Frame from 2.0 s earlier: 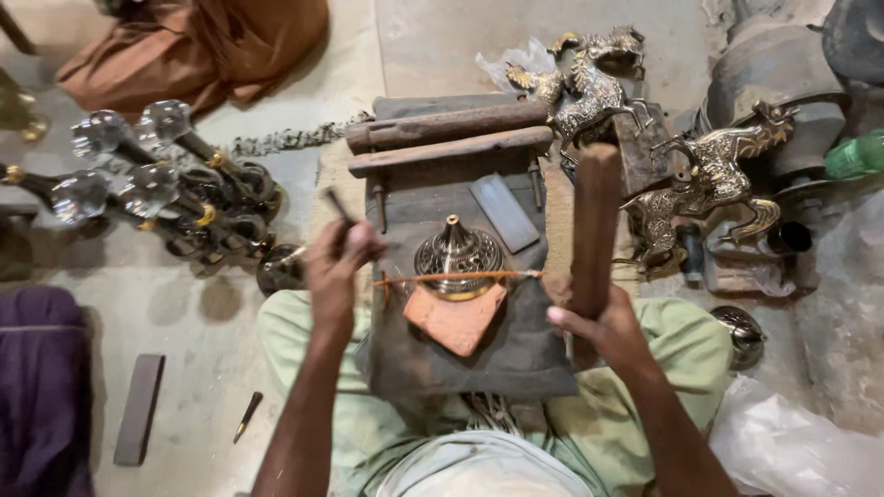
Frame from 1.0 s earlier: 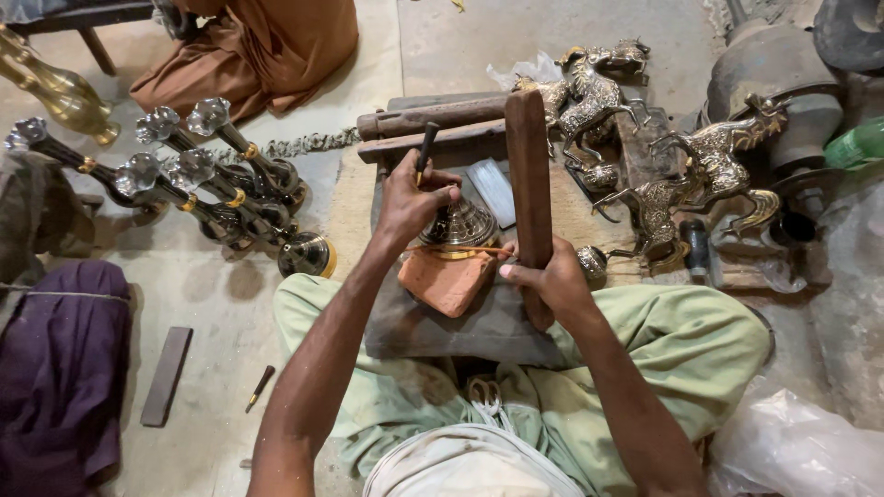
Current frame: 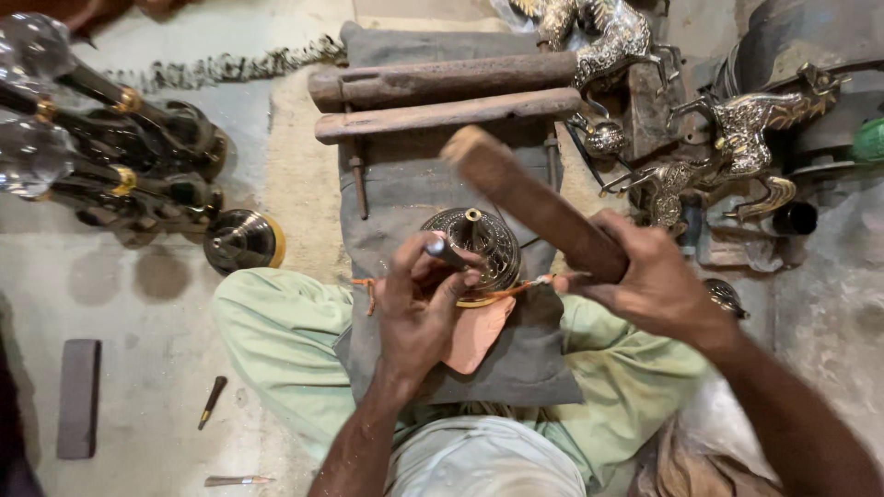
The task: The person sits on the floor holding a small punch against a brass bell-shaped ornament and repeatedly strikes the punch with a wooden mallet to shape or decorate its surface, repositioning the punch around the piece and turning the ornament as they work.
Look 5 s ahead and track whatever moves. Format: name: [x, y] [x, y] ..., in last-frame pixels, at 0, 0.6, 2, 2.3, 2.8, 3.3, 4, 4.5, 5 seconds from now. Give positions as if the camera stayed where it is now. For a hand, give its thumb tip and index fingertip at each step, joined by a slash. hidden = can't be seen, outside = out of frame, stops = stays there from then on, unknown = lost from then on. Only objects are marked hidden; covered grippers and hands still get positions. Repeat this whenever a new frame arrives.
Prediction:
wooden mallet stick: [546, 210] [544, 183] [535, 156] [545, 191] [555, 189] [568, 212] [556, 172] [528, 82] [543, 109]
small dark metal punch: [446, 255] [461, 259] [467, 247] [468, 246] [469, 247] [475, 257] [458, 238] stops
left hand: [467, 274]/[441, 229] [464, 273]/[455, 237] [470, 269]/[456, 222] [467, 271]/[455, 220] [467, 271]/[459, 219] [475, 271]/[476, 249] [471, 261]/[447, 213] [466, 257]/[441, 207] [463, 257]/[448, 209]
right hand: [566, 287]/[585, 250] [618, 176]/[597, 145] [616, 201]/[601, 177] [643, 201]/[629, 176] [643, 211]/[622, 182] [653, 223]/[627, 179] [634, 203]/[610, 129] [576, 144]/[570, 87] [606, 139]/[604, 90]

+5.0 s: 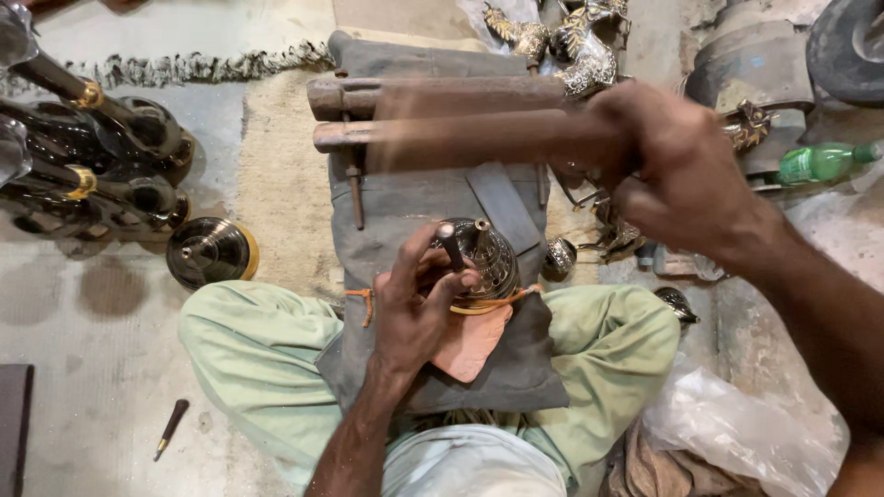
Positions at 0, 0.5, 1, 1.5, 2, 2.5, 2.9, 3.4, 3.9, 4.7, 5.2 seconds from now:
wooden mallet stick: [539, 135] [594, 161] [637, 214] [641, 196] [587, 178] [575, 201] [582, 205] [588, 203] [576, 234] [599, 228] [584, 262]
small dark metal punch: [452, 248] [454, 251] [448, 257] [492, 237] [500, 229] [498, 231] [493, 230] [496, 235] [497, 238] [501, 247] [502, 254]
left hand: [456, 273]/[443, 227] [459, 275]/[444, 225] [449, 279]/[443, 226] [489, 271]/[493, 215] [469, 261]/[509, 207] [466, 262]/[505, 204] [468, 260]/[496, 209] [466, 263]/[502, 214] [472, 267]/[502, 222] [479, 281]/[509, 229] [474, 283]/[516, 236]
right hand: [596, 166]/[597, 122] [669, 194]/[658, 148] [695, 220]/[687, 183] [623, 265]/[640, 238] [598, 243]/[605, 197] [611, 239]/[611, 200] [614, 243]/[613, 206] [612, 257]/[612, 226] [606, 271]/[604, 235] [602, 286]/[614, 235] [605, 297]/[616, 233]

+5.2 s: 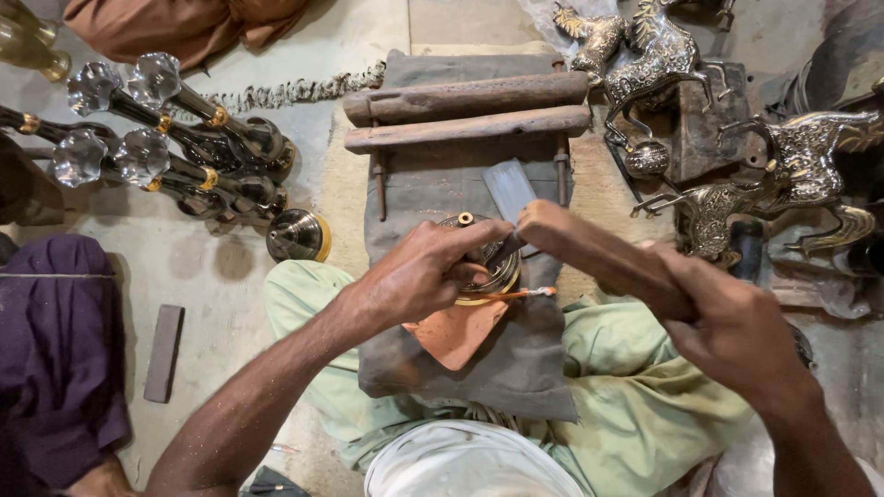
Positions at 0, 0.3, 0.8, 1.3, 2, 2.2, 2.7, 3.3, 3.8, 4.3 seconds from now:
wooden mallet stick: [622, 271] [674, 248] [637, 274] [717, 262] [670, 303] [673, 303] [695, 292] [669, 308] [735, 296] [662, 307]
small dark metal punch: [506, 250] [508, 249] [508, 260] [516, 264] [520, 268] [519, 267] [513, 265] [508, 265] stops
left hand: [478, 277]/[517, 233] [470, 273]/[516, 231] [475, 277]/[516, 240] [478, 283]/[521, 247] [491, 296]/[524, 255] [493, 299]/[526, 250] [478, 292]/[521, 251] [475, 287]/[516, 252] [472, 284]/[517, 252] [469, 281]/[515, 251]
right hand: [645, 311]/[661, 240] [643, 314]/[663, 244] [659, 325]/[673, 251] [657, 333]/[690, 268] [675, 351]/[712, 293] [667, 354]/[704, 283] [664, 360]/[691, 294] [679, 366]/[711, 292] [685, 360]/[733, 276] [685, 363]/[713, 301]

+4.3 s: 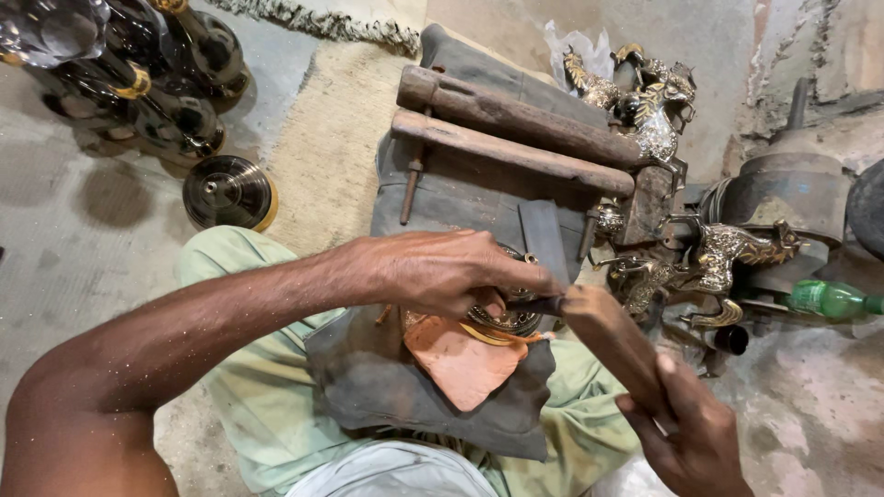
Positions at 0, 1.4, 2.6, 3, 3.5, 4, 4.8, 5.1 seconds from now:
wooden mallet stick: [624, 359] [659, 346] [739, 347] [729, 352] [657, 321] [671, 315] [751, 290] [665, 286]
small dark metal punch: [539, 305] [527, 296] [522, 280] [519, 275] [517, 266] [520, 258] [517, 248] [520, 246]
left hand: [493, 312]/[559, 296] [487, 305]/[545, 291] [482, 287]/[539, 275] [484, 283]/[548, 272] [480, 282]/[542, 266] [483, 281]/[534, 255] [482, 273]/[544, 247] [485, 267]/[540, 237]
right hand: [632, 410]/[674, 365] [637, 396]/[695, 339] [649, 380]/[677, 330] [657, 376]/[684, 343] [655, 367]/[680, 316] [669, 357]/[709, 303] [674, 346]/[701, 289] [671, 346]/[706, 290]

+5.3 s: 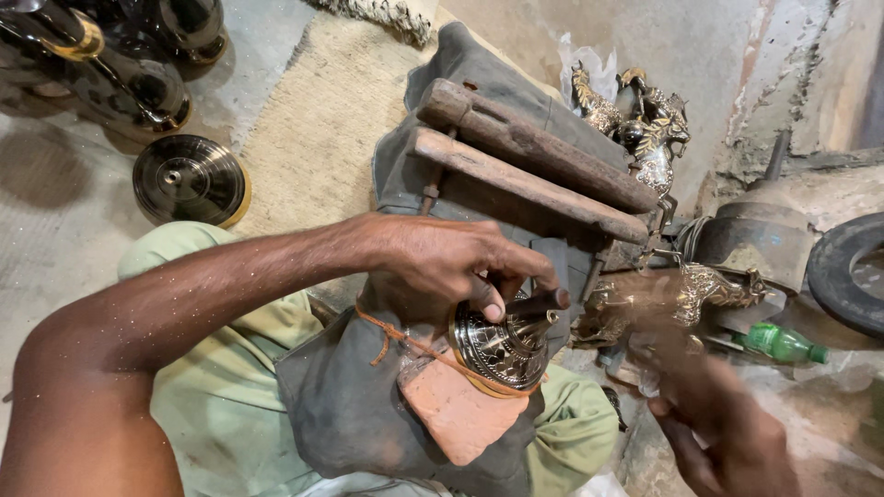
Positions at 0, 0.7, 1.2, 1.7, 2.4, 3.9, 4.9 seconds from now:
wooden mallet stick: [670, 345] [640, 348] [659, 330] [576, 357] [567, 354] [630, 292] [633, 308]
small dark metal punch: [537, 302] [535, 286] [543, 225] [538, 220] [515, 205] [556, 294] [560, 304]
brass bell-shaped ornament: [499, 342] [499, 342] [499, 342] [503, 325] [525, 345] stops
left hand: [494, 322]/[556, 295] [492, 310]/[541, 284] [522, 267]/[538, 245] [520, 271]/[539, 249] [515, 261]/[494, 225] [530, 327]/[564, 281] [532, 338]/[568, 292]
right hand: [664, 406]/[699, 354] [671, 411]/[701, 358] [631, 394]/[666, 347] [538, 390]/[554, 360] [531, 399]/[554, 357] [643, 330]/[651, 294] [643, 342]/[657, 299]

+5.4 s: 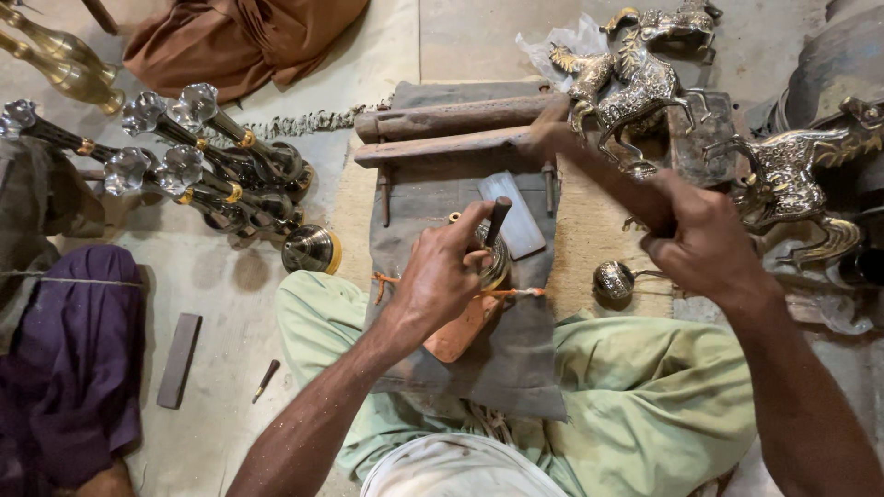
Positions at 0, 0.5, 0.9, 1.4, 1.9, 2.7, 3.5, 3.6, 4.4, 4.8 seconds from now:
wooden mallet stick: [622, 182] [609, 216] [611, 220] [642, 205] [608, 233] [612, 246] [622, 256] [631, 246] [620, 273] [625, 275]
small dark metal punch: [496, 222] [496, 225] [496, 229] [496, 231] [495, 236] [495, 240] [491, 245] [492, 243] [488, 249] [484, 246]
left hand: [484, 256]/[494, 206] [481, 254]/[495, 211] [479, 257]/[497, 210] [484, 262]/[499, 217] [480, 263]/[500, 218] [473, 268]/[500, 223] [468, 270]/[496, 228] [468, 272]/[497, 230] [459, 266]/[495, 233] [464, 277]/[495, 234]
right hand: [649, 238]/[648, 188] [658, 248]/[649, 203] [658, 255]/[653, 206] [653, 269]/[658, 223] [648, 275]/[646, 232] [653, 284]/[650, 238] [648, 295]/[653, 246] [643, 301]/[643, 247] [640, 313]/[657, 260] [646, 314]/[662, 261]

